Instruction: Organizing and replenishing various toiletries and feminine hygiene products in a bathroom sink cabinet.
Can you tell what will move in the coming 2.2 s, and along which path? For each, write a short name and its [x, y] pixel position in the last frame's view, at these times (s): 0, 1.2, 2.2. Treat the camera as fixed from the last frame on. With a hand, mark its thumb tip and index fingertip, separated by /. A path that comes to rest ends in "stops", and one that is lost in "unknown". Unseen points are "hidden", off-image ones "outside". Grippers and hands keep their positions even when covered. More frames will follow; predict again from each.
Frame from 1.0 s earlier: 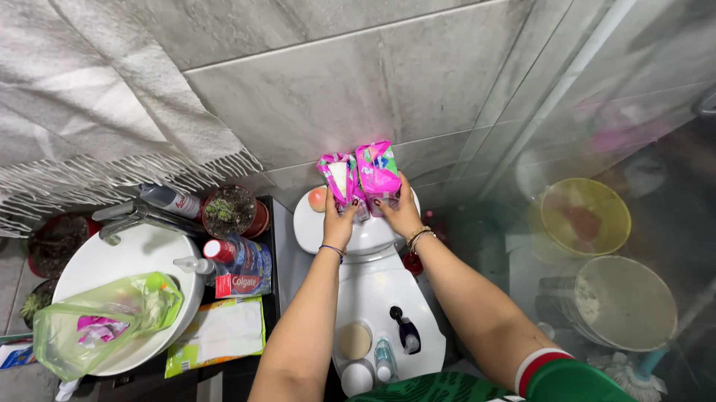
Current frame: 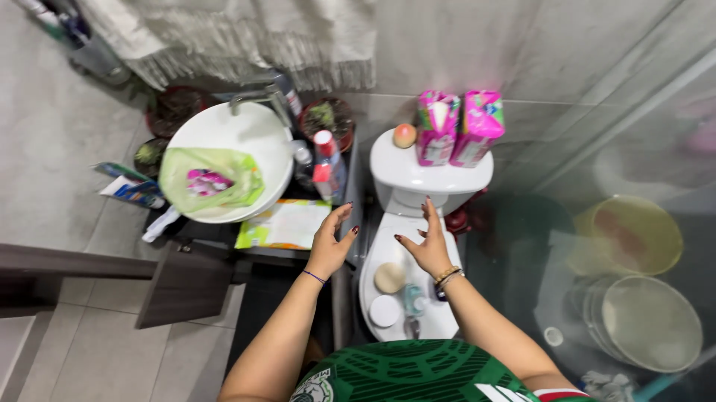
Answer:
left hand: [356, 229]/[349, 204] [165, 297]/[167, 301] [232, 256]/[214, 240]
right hand: [397, 239]/[427, 196] [266, 295]/[264, 258] [281, 277]/[286, 253]

